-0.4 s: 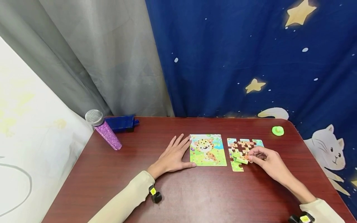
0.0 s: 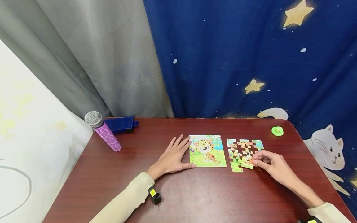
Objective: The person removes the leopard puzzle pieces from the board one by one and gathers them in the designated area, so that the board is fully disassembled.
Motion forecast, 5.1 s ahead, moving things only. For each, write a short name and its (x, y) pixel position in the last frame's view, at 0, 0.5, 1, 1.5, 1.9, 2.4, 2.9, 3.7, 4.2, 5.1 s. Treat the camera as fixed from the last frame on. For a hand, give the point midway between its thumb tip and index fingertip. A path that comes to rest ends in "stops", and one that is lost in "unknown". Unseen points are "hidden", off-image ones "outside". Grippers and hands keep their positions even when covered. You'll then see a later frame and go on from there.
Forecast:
puzzle edge piece with orange leopard body: (247, 162) (250, 166) (252, 168) (253, 167) (252, 167) stops
right hand: (250, 161) (253, 163) (253, 164) (253, 164) (251, 163) (241, 160) (230, 159) (219, 158) (216, 158) (214, 158)

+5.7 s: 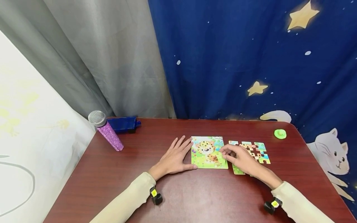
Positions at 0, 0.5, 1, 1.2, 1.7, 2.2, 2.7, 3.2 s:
green puzzle corner piece: (222, 159) (232, 157) (243, 158) (249, 160) (261, 163) (269, 168) (270, 170) (269, 171)
right hand: (218, 155) (231, 152) (244, 154) (249, 154) (261, 157) (267, 161) (267, 164) (266, 164)

